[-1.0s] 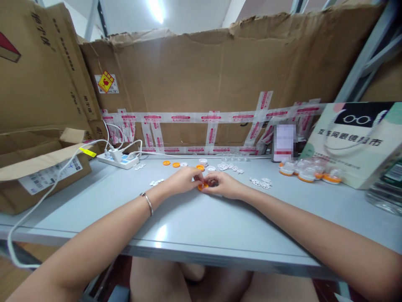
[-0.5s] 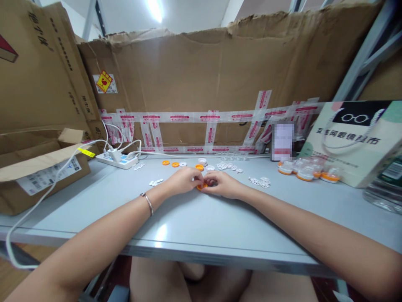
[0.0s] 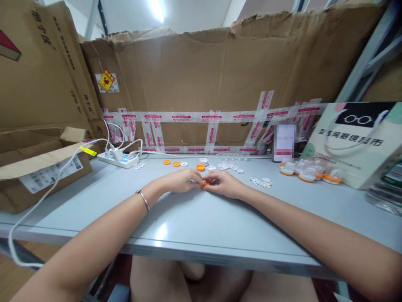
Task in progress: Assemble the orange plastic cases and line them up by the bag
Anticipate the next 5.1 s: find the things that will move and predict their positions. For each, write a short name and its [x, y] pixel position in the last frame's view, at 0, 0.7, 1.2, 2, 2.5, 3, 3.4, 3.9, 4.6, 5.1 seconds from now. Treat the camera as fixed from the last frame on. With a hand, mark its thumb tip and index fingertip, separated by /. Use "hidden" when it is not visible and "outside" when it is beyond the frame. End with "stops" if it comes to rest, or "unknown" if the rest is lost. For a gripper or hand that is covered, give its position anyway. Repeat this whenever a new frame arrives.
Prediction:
right hand: [203, 187]/[200, 184] [203, 186]/[204, 184] [204, 186]/[204, 185] [204, 187]/[204, 187] [203, 189]/[205, 178] [203, 188]/[202, 179] [203, 188]/[200, 178] [201, 189]/[201, 176] [201, 188]/[201, 180] [204, 176]/[202, 171]

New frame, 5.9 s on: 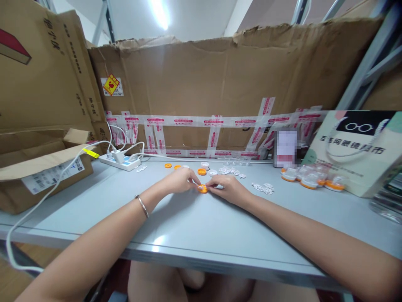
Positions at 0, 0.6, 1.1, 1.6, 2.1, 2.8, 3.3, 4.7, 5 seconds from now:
orange round case base: [203, 190] [202, 190] [203, 189] [202, 189] [204, 184] [205, 183] [205, 184] [206, 179] [207, 179]
white round plastic cup: [205, 165] [205, 165] [205, 165] [205, 165] [205, 165] [205, 165] [205, 165] [201, 177] [202, 178]
left hand: [199, 188]/[202, 188] [194, 190]/[201, 191] [195, 191]/[201, 192] [196, 189]/[200, 190] [182, 167]/[184, 165] [193, 171]/[194, 164] [207, 165]/[206, 162] [200, 181]/[208, 171] [198, 182]/[208, 172]
right hand: [208, 187]/[205, 191] [208, 189]/[203, 192] [207, 193]/[206, 194] [204, 192]/[204, 190] [204, 188]/[206, 178] [203, 186]/[201, 178] [203, 189]/[203, 180] [203, 184]/[200, 185] [203, 184]/[199, 182]

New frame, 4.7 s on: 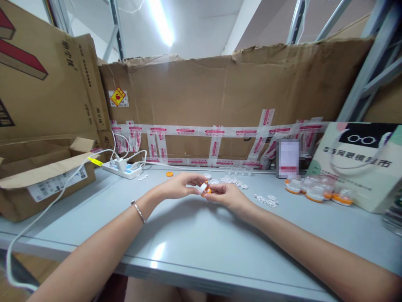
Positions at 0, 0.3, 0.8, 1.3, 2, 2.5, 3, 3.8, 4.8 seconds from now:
orange round case base: [208, 190] [208, 191] [207, 194] [206, 199] [204, 199] [208, 194] [209, 190] [208, 191] [203, 200]
white round plastic cup: [203, 189] [204, 189] [205, 192] [205, 196] [203, 195] [206, 191] [206, 188] [204, 188] [187, 204]
left hand: [201, 193]/[210, 182] [199, 193]/[210, 183] [200, 194]/[212, 190] [200, 197]/[210, 195] [202, 198]/[212, 193] [205, 196]/[209, 190] [203, 193]/[209, 186] [202, 192]/[206, 185] [199, 200]/[197, 198]
right hand: [205, 196]/[202, 196] [204, 196]/[201, 193] [205, 198]/[203, 191] [205, 201]/[204, 195] [206, 199]/[203, 192] [205, 198]/[210, 192] [207, 195]/[208, 195] [206, 196]/[210, 187] [205, 210]/[202, 193]

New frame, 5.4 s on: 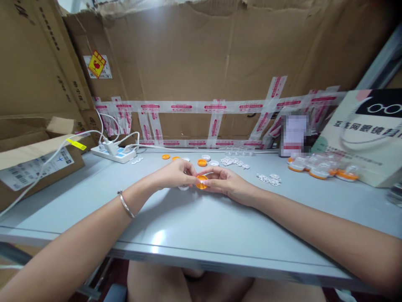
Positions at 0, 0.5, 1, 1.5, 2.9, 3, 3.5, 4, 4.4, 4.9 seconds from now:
left hand: [204, 183]/[196, 181] [204, 178]/[200, 177] [204, 175]/[208, 175] [204, 174]/[203, 176] [200, 179]/[196, 174] [200, 180]/[196, 175] [201, 178]/[196, 176] [202, 178]/[197, 176] [202, 180]/[197, 178] [203, 173]/[203, 172]
right hand: [205, 184]/[199, 176] [206, 178]/[202, 171] [204, 182]/[200, 169] [201, 183]/[198, 169] [203, 185]/[199, 168] [203, 185]/[198, 168] [206, 178]/[198, 165] [204, 175]/[197, 165] [204, 176]/[198, 168] [203, 182]/[197, 169]

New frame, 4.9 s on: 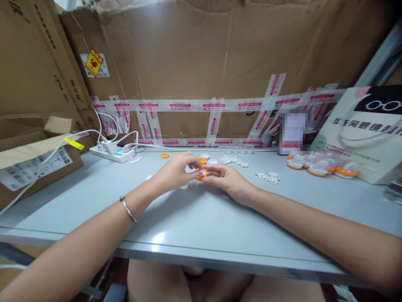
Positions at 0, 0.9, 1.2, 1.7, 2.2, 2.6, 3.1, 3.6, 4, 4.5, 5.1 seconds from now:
white round plastic cup: [183, 186] [183, 186] [183, 186] [183, 186] [186, 181] [197, 171] [200, 173] [202, 173] stops
left hand: [203, 172]/[202, 171] [205, 172]/[202, 175] [203, 173]/[202, 177] [200, 163]/[199, 166] [191, 187]/[192, 180] [196, 176]/[200, 168] [201, 179]/[201, 171] [205, 179]/[200, 174] [205, 178]/[203, 175] [206, 173]/[204, 172] [204, 180]/[202, 176]

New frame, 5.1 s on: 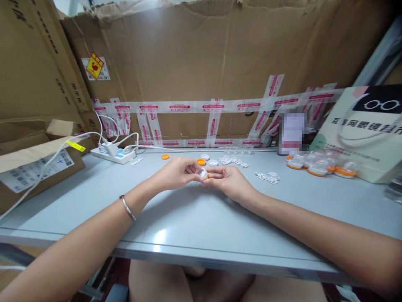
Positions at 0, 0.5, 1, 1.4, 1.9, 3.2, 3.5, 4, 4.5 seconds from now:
orange round case base: [206, 176] [201, 179] [202, 179] [202, 182] [204, 181] [205, 175] [209, 169] [209, 169] [209, 172]
white round plastic cup: [203, 174] [201, 175] [202, 174] [202, 177] [203, 177] [203, 171] [205, 165] [204, 167] [204, 170]
left hand: [203, 180]/[202, 176] [205, 172]/[199, 177] [207, 173]/[199, 176] [206, 180]/[202, 177] [201, 183]/[202, 177] [199, 174]/[207, 167] [201, 171]/[209, 162] [204, 172]/[205, 165] [202, 175]/[204, 174]
right hand: [201, 183]/[197, 173] [205, 179]/[197, 178] [203, 182]/[197, 177] [203, 182]/[197, 180] [202, 185]/[197, 178] [207, 172]/[201, 173] [210, 163]/[205, 163] stops

